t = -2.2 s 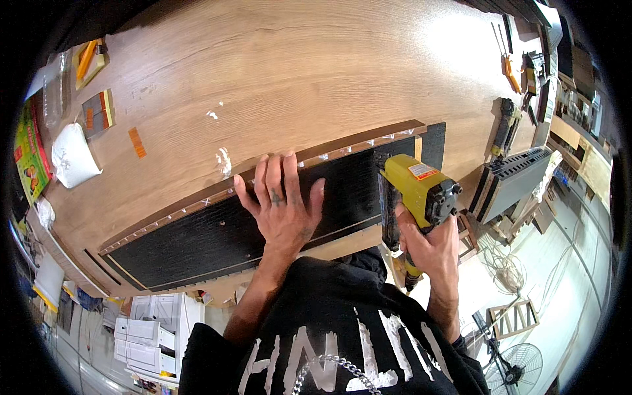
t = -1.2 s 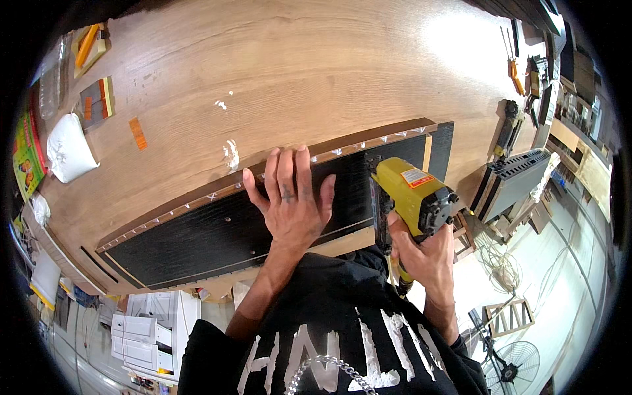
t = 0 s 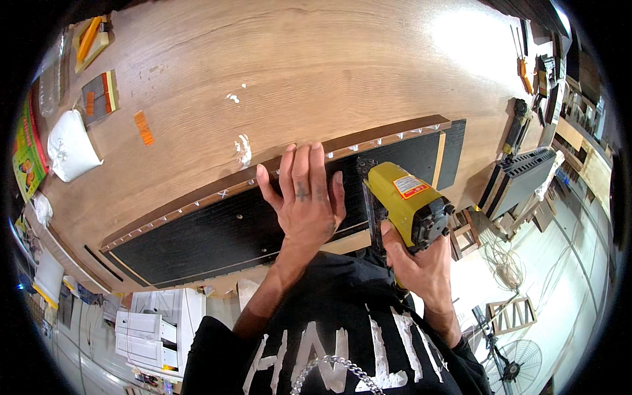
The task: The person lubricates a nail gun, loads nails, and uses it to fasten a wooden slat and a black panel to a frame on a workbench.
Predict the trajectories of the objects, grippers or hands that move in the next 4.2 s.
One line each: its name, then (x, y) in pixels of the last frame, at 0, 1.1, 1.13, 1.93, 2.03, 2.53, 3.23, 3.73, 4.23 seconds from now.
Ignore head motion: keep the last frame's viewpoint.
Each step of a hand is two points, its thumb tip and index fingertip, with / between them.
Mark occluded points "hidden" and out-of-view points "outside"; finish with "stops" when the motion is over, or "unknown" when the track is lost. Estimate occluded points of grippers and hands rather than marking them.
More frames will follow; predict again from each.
yellow pneumatic nail gun: (403, 202) (419, 236) (415, 237) (370, 216) (372, 216) (376, 217) (373, 214) (354, 220) (353, 219)
left hand: (333, 175)/(317, 146) (260, 180)/(240, 150) (251, 185)/(227, 157) (239, 198)/(211, 179) (238, 198)/(211, 179) (242, 201)/(212, 181) (246, 201)/(217, 180) stops
right hand: (387, 231)/(387, 229) (406, 251)/(404, 240) (401, 252)/(400, 241) (350, 239)/(355, 228) (350, 239)/(356, 228) (351, 241)/(361, 229) (352, 237)/(357, 234) (331, 245)/(340, 240) (331, 242)/(339, 238)

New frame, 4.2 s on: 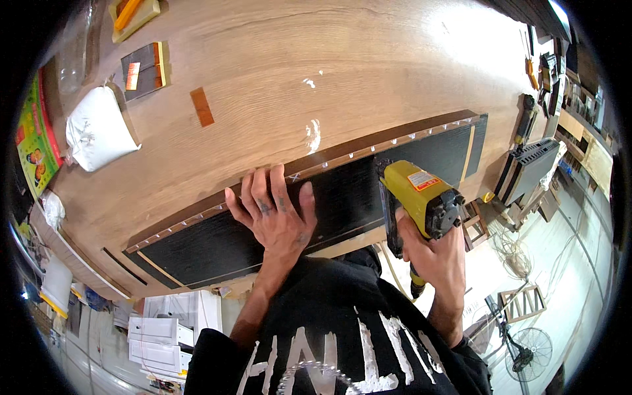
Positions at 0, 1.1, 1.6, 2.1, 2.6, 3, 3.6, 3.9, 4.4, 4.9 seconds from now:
yellow pneumatic nail gun: (417, 197) (397, 206) (375, 215) (371, 216) (373, 217) (421, 240) (358, 247) (322, 242) (314, 240) (308, 252)
left hand: (308, 187)/(279, 167) (300, 187)/(279, 167) (299, 188)/(282, 168) (299, 188)/(282, 168) (301, 186)/(285, 164) (326, 197)/(330, 165) (211, 213)/(188, 193) (214, 217)/(191, 199) stops
right hand: (401, 219)/(402, 216) (379, 232)/(381, 230) (356, 244)/(360, 237) (354, 246)/(357, 237) (358, 244)/(361, 237) (405, 256)/(404, 246) (338, 270)/(345, 257) (299, 263)/(311, 252) (290, 263)/(301, 254) (285, 274)/(295, 265)

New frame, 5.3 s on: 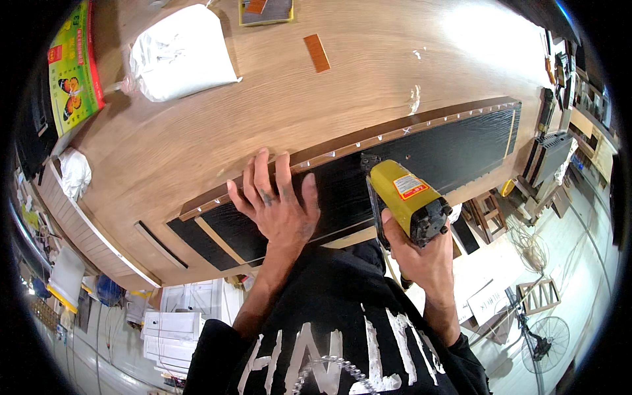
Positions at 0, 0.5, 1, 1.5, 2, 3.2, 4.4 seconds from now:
yellow pneumatic nail gun: (404, 198) (400, 199) (401, 200) (402, 199) (383, 209) (373, 212) (355, 216)
right hand: (383, 224)/(388, 215) (381, 225)/(389, 214) (379, 229)/(388, 213) (380, 227)/(386, 217) (365, 239)/(374, 225) (349, 242)/(361, 229) (331, 246)/(343, 234)

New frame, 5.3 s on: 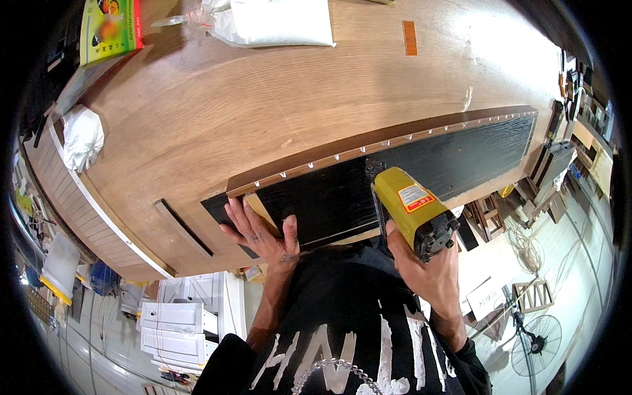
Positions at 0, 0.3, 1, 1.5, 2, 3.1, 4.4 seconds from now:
yellow pneumatic nail gun: (410, 208) (409, 209) (385, 214) (383, 216) (369, 220) (353, 216) (335, 227)
left hand: (291, 217)/(243, 201) (292, 217)/(244, 201) (291, 215)/(247, 198) (293, 215)/(248, 198) (298, 214)/(250, 196) (301, 208)/(253, 192) (306, 209)/(260, 191)
right hand: (389, 235)/(396, 225) (386, 240)/(389, 227) (365, 250)/(378, 224) (361, 255)/(373, 229) (348, 271)/(374, 216) (346, 260)/(368, 210) (335, 268)/(338, 226)

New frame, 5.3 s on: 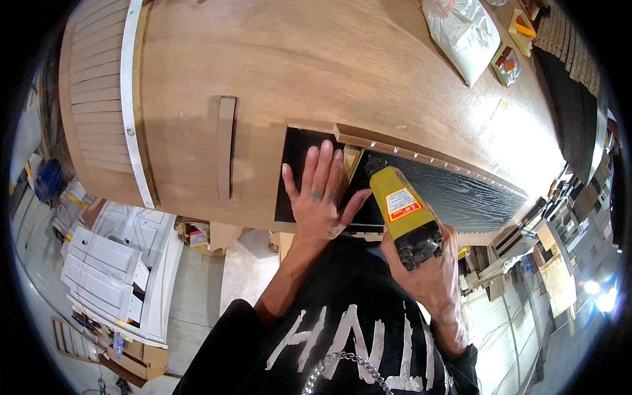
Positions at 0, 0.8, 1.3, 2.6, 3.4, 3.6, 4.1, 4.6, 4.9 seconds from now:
yellow pneumatic nail gun: (401, 210) (466, 223) (473, 258) (356, 246) (356, 249) (357, 249) (354, 249) (376, 248) (375, 251)
left hand: (362, 192)/(335, 154) (357, 184)/(319, 162) (357, 202)/(320, 192) (363, 213)/(313, 203) (371, 209)/(321, 198) (367, 219)/(319, 195) (369, 210)/(321, 196) stops
right hand: (389, 246)/(406, 207) (450, 243)/(468, 228) (462, 270)/(468, 253) (357, 253)/(368, 238) (358, 253)/(366, 241) (355, 254)/(367, 240) (357, 255)/(366, 242) (376, 255)/(380, 238) (374, 257)/(381, 241)

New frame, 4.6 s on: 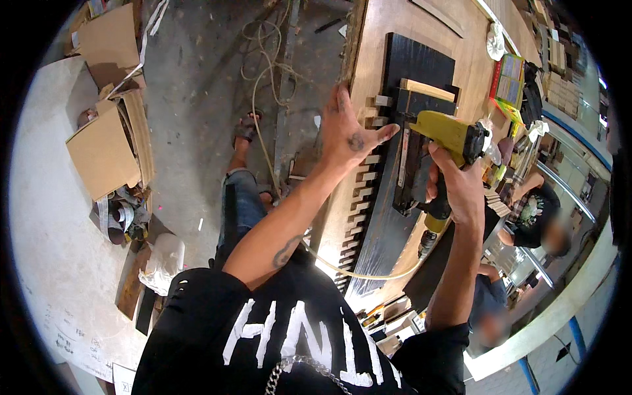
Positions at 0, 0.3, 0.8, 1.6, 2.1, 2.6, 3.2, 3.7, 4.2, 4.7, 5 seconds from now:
yellow pneumatic nail gun: (442, 140) (443, 140) (442, 158) (436, 164) (430, 181) (431, 183) (423, 200) (422, 199) (419, 217) stops
left hand: (398, 131)/(346, 83) (397, 132)/(344, 85) (392, 157)/(342, 103) (390, 161)/(342, 105) (388, 170)/(340, 116) (387, 171)/(339, 117) (386, 186)/(336, 130) (384, 187)/(333, 133) (380, 198)/(330, 144) (380, 198)/(330, 144) (379, 206)/(329, 154)
right hand: (433, 146)/(429, 143) (433, 145)/(431, 146) (431, 163)/(428, 165) (422, 169)/(420, 167) (419, 188)/(415, 187) (418, 191)/(415, 187) (410, 209)/(408, 204) (407, 210)/(407, 203) (405, 225)/(404, 220) (403, 223)/(402, 222) (402, 222)/(401, 225)

